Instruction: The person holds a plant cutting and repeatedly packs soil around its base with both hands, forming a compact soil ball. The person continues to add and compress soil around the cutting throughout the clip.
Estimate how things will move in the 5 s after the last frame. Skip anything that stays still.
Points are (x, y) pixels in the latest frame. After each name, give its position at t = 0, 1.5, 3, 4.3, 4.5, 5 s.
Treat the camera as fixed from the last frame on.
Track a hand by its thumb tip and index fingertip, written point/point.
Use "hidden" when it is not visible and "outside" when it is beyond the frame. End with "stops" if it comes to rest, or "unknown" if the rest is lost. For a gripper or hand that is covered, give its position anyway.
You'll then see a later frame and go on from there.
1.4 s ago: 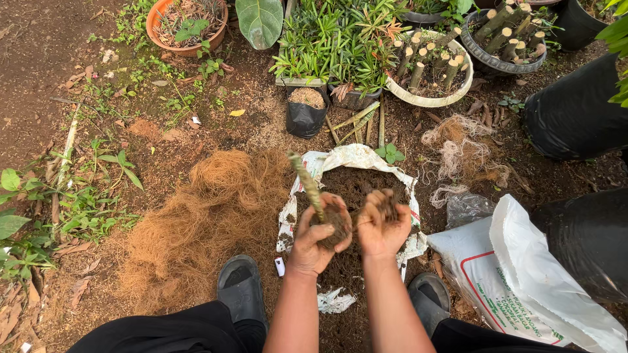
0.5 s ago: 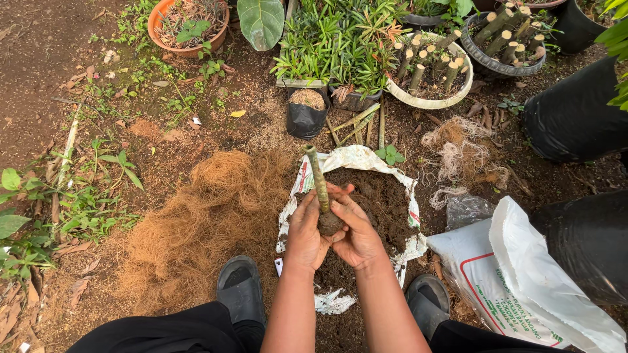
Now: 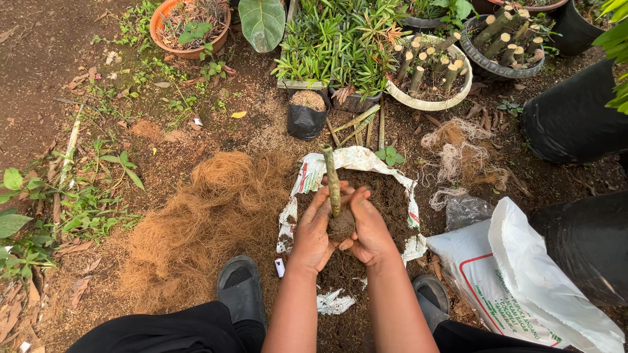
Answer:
green plant cutting with soil ball: (335, 198) (306, 208) (304, 185) (322, 180) (322, 179) (333, 186)
left hand: (328, 197)/(344, 185) (295, 200)/(306, 197) (323, 202)/(319, 194) (315, 203)/(315, 187) (305, 200)/(311, 189) (329, 201)/(327, 195)
right hand: (363, 186)/(329, 185) (321, 197)/(301, 195) (356, 243)/(362, 227) (360, 190)/(352, 188) (335, 207)/(330, 193) (334, 212)/(334, 208)

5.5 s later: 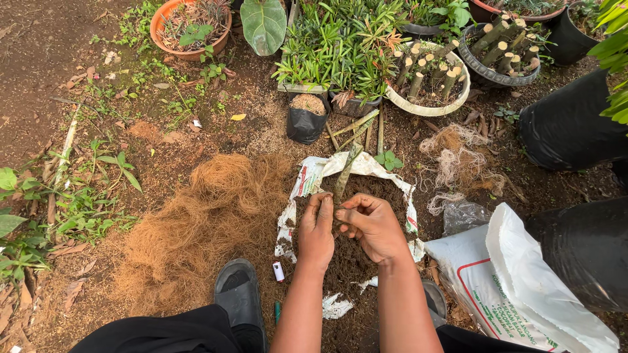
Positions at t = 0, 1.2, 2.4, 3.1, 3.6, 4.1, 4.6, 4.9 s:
green plant cutting with soil ball: (341, 186) (335, 189) (313, 188) (328, 189) (325, 194) (331, 189) (324, 191) (309, 193)
left hand: (327, 200)/(335, 201) (340, 208)/(337, 203) (302, 201)/(317, 194) (312, 200)/(323, 190) (315, 200)/(326, 194) (321, 203)/(332, 195) (312, 201)/(324, 191) (305, 201)/(322, 197)
right hand: (341, 211)/(346, 208) (343, 219)/(344, 208) (365, 200)/(364, 195) (341, 198)/(329, 184) (341, 204)/(330, 182) (337, 213)/(326, 197) (325, 221)/(328, 186) (311, 227)/(322, 188)

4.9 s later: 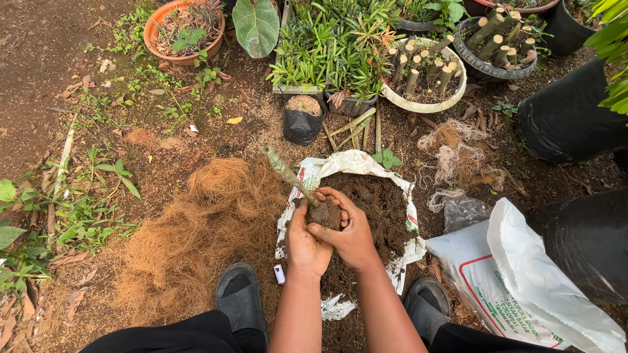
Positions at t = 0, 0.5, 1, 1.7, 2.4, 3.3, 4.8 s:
green plant cutting with soil ball: (307, 195) (299, 205) (310, 226) (322, 212) (318, 231) (314, 202) (313, 196)
left hand: (303, 203)/(320, 199) (300, 198)/(316, 204) (321, 209)/(327, 197) (314, 207)/(323, 199) (322, 204)/(336, 199) (303, 211)/(315, 207) (306, 210)/(310, 202)
right hand: (309, 230)/(319, 190) (307, 234)/(315, 187) (332, 227)/(317, 200) (324, 228)/(322, 194) (341, 219)/(316, 194) (375, 222)/(374, 216) (351, 219)/(354, 209)

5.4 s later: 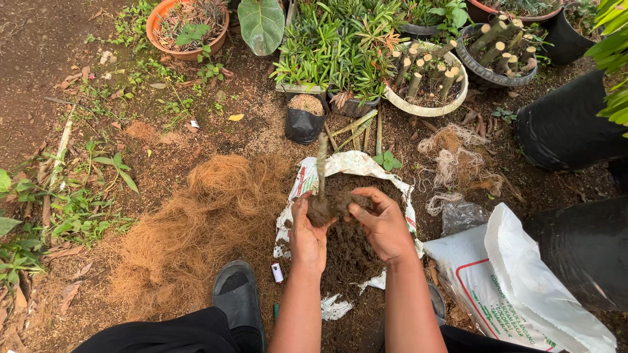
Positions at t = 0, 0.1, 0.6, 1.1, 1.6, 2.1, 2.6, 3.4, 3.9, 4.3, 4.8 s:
green plant cutting with soil ball: (321, 188) (327, 186) (322, 185) (332, 197) (320, 189) (335, 196) (335, 214) (319, 208) (323, 198) (326, 202) (324, 209)
left hand: (302, 203)/(313, 194) (302, 202)/(316, 191) (323, 203)/(325, 197) (330, 212)/(336, 211) (312, 202)/(332, 190) (347, 221)/(343, 211) (342, 238)/(345, 215) (331, 228)/(336, 213) (322, 212)/(336, 200) (320, 219)/(333, 197) (309, 209)/(332, 203)
right hand: (350, 206)/(351, 193) (347, 207)/(346, 194) (338, 208)/(340, 200) (358, 213)/(351, 208) (355, 212)/(356, 194) (354, 217)/(350, 203) (355, 236)/(353, 222) (391, 188)/(386, 186) (369, 212)/(336, 187) (341, 214)/(330, 193) (344, 224)/(327, 193)

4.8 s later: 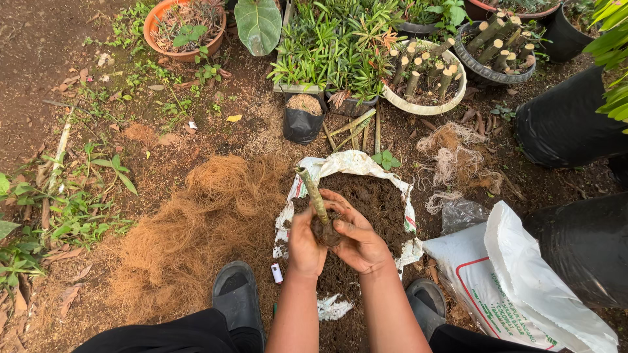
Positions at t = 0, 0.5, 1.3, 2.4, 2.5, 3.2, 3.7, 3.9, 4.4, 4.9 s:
green plant cutting with soil ball: (319, 208) (317, 209) (327, 218) (328, 208) (328, 207) (332, 206) (324, 213) (319, 210) (318, 217) (324, 220)
left hand: (304, 208)/(327, 202) (312, 201)/(337, 194) (324, 206)/(344, 196) (315, 207)/(321, 193) (318, 207)/(326, 192) (317, 208)/(329, 199) (321, 200)/(332, 199) (312, 201)/(329, 198) (324, 203)/(329, 205) (326, 203)/(323, 214)
right hand: (338, 224)/(322, 192) (348, 220)/(325, 194) (340, 222)/(332, 212) (323, 230)/(324, 194) (323, 229)/(323, 194) (347, 207)/(342, 202) (334, 212)/(323, 202) (340, 217)/(321, 204) (331, 234)/(329, 206) (369, 213)/(320, 190)

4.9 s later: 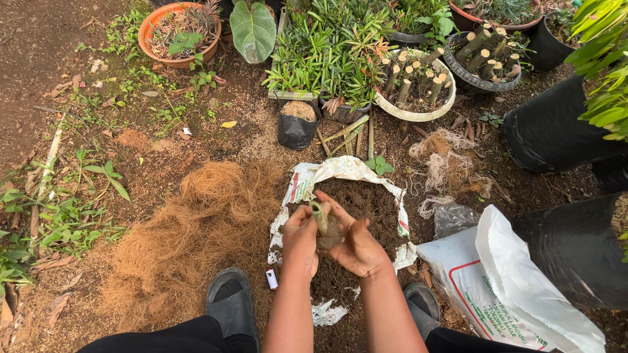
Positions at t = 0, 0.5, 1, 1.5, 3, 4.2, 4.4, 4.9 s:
green plant cutting with soil ball: (323, 224) (320, 237) (347, 228) (347, 224) (307, 201) (306, 204) (309, 198) (313, 193)
left hand: (324, 208)/(321, 218) (297, 208)/(293, 211) (337, 214)/(320, 197) (329, 214)/(322, 203) (323, 217)/(318, 215) (306, 217)/(304, 208) (309, 212)/(305, 199) (300, 212)/(308, 200)
right hand: (367, 217)/(319, 194) (314, 212)/(301, 221) (343, 204)/(325, 210) (347, 204)/(323, 211) (364, 211)/(360, 213) (348, 208)/(347, 200) (349, 203)/(348, 198) (340, 209)/(340, 200)

